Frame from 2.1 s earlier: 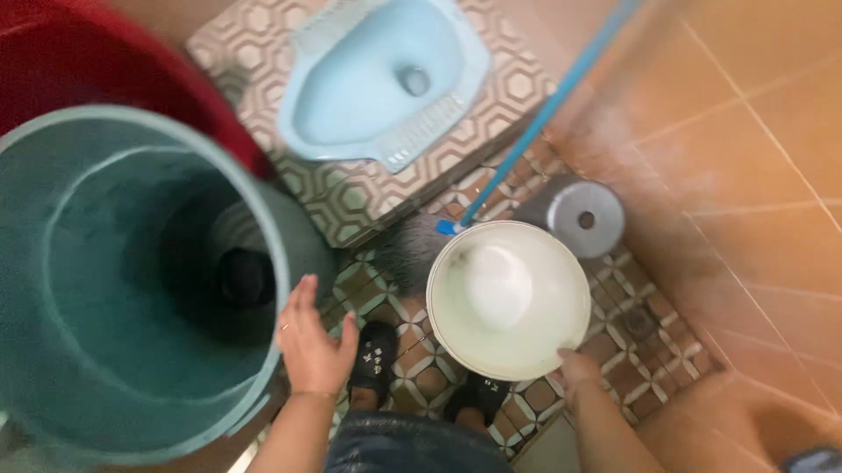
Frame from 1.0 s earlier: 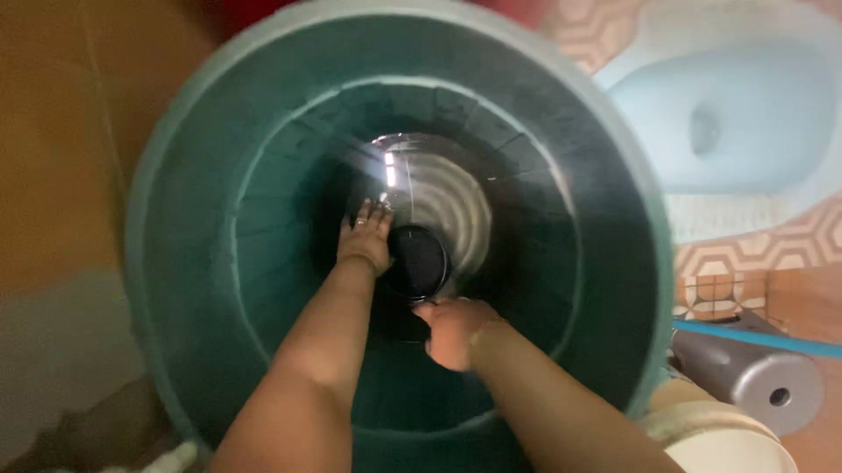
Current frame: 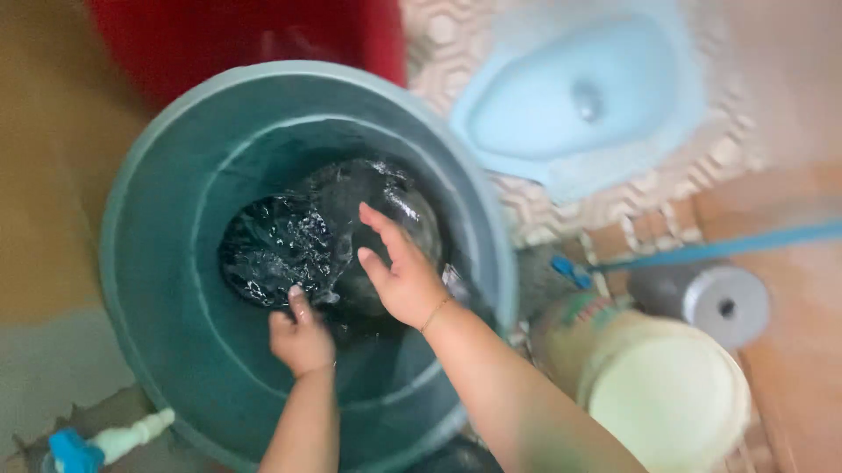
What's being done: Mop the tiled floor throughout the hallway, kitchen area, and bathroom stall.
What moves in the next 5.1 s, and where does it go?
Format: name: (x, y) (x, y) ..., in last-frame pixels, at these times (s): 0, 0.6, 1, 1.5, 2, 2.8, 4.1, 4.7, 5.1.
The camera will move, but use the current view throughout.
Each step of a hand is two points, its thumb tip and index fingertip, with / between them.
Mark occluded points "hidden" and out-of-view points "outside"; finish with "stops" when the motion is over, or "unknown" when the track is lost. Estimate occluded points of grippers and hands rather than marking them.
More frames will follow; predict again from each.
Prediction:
black water dipper: (276, 252) (587, 387) (742, 458) (733, 386) (308, 248) (367, 227) (760, 459) (447, 258) (357, 381)
blue-handled string mop: (704, 250) (704, 250) (704, 250) (704, 250) (704, 250) (704, 250) (704, 250) (704, 250) (774, 217)
left hand: (297, 292)/(305, 325) (569, 462)/(533, 464) outside outside/(681, 465) (360, 310)/(335, 299) (356, 262)/(358, 276) outside (500, 402)/(466, 368) (477, 415)/(440, 365)
right hand: (362, 258)/(362, 212) (628, 369)/(619, 363) (723, 427)/(725, 436) (749, 427)/(732, 418) (595, 324)/(616, 288) (473, 235)/(496, 188) (718, 439)/(712, 437) (806, 348)/(793, 336) outside

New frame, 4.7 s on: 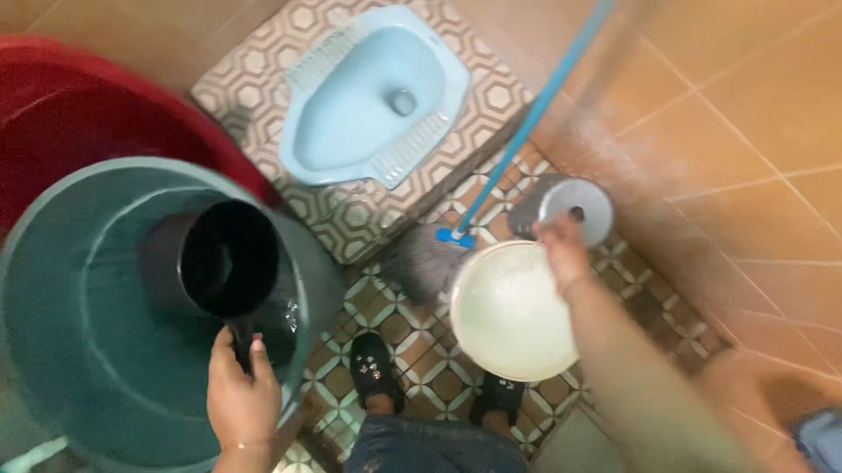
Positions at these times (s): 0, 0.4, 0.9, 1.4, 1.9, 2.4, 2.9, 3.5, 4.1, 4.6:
black water dipper: (218, 263) outside stops
blue-handled string mop: (525, 129) (538, 141) (565, 210) (783, 344) outside (745, 297) (820, 317) outside (640, 308) outside
left hand: (267, 341)/(240, 328) (280, 362)/(243, 337) (327, 405)/(314, 374) outside unknown
right hand: (537, 226)/(544, 221) (531, 90)/(542, 91) (521, 200)/(518, 213) unknown

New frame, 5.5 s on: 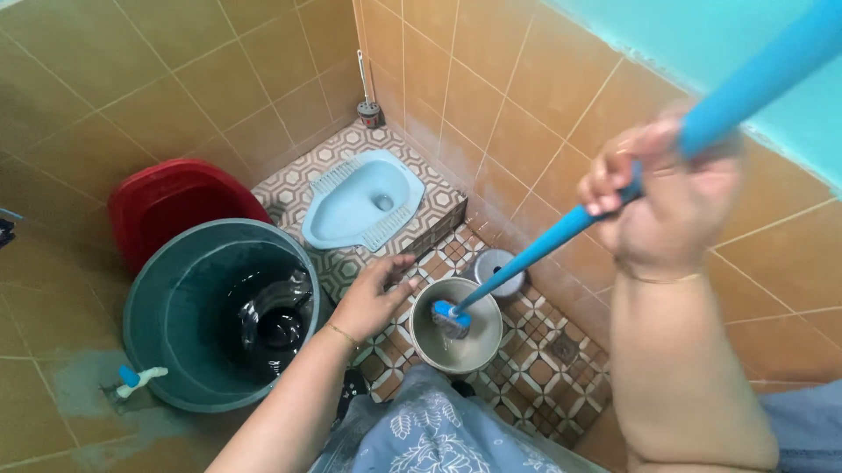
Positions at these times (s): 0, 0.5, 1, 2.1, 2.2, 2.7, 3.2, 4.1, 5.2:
blue-handled string mop: (559, 234) (479, 280) (434, 220) (387, 319) (363, 334) (405, 312) (423, 298) (433, 312) (448, 351)
left hand: (415, 284)/(411, 261) (431, 299)/(428, 278) (502, 358)/(507, 336) (374, 316)/(360, 348) (399, 286)/(381, 330) (494, 238)/(476, 257) (462, 198)/(488, 250) (472, 203)/(500, 216) (478, 244)/(512, 267)
right hand: (652, 130)/(647, 148) (467, 250)/(471, 268) (402, 171)/(438, 196) (460, 279)/(455, 287) (465, 273)/(462, 284) (470, 260)/(450, 279) (465, 239)/(459, 249) (507, 281)/(485, 290) (559, 174)/(537, 158)

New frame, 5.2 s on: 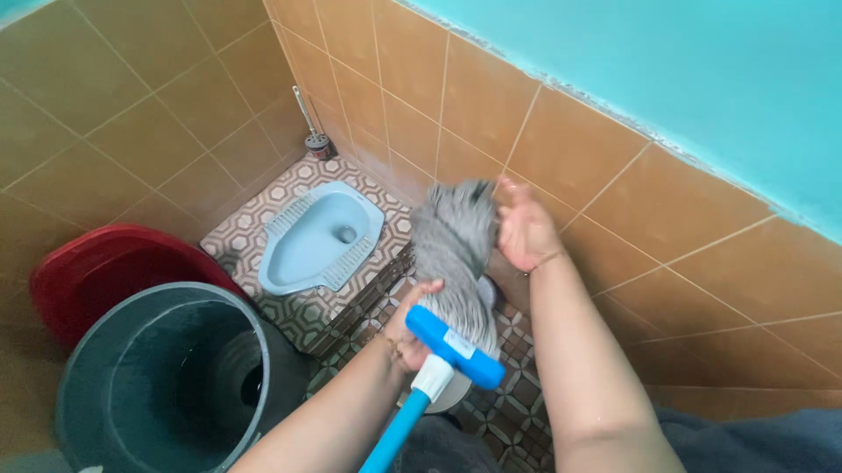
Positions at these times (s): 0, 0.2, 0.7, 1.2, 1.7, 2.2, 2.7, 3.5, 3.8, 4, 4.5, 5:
blue-handled string mop: (421, 397) (429, 390) (454, 385) (449, 378) (440, 390) (464, 355) (546, 303) (586, 183) outside outside outside outside
left hand: (440, 280)/(479, 298) (437, 259)/(488, 260) (488, 249)/(513, 271) (495, 265)/(504, 274) (478, 290)/(456, 287) (494, 330)/(489, 356) (544, 325)/(531, 317) (570, 308)/(585, 299) (735, 321)/(762, 330) outside outside outside
right hand: (514, 199)/(494, 179) (552, 220)/(479, 172) (457, 188)/(459, 174) (435, 213)/(438, 195) (430, 238)/(432, 225) (593, 201)/(600, 196) (533, 255)/(553, 195) (586, 213)/(580, 212) outside outside unknown

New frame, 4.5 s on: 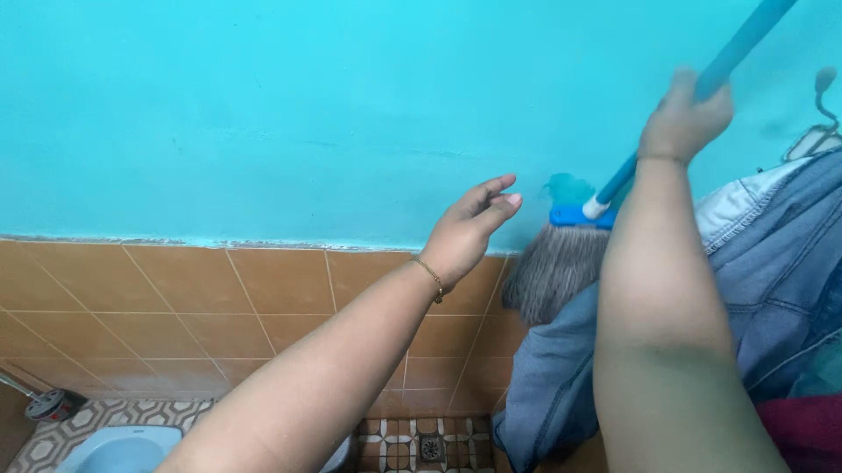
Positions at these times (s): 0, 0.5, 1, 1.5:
blue-handled string mop: (658, 145) (672, 181) (658, 188) (654, 196)
left hand: (514, 199)/(510, 179) (503, 227)/(511, 215) (479, 213)/(488, 204) (477, 222)/(486, 213)
right hand: (686, 71)/(683, 80) (709, 126)/(703, 134) (716, 121)/(720, 125) (726, 117)/(726, 114)

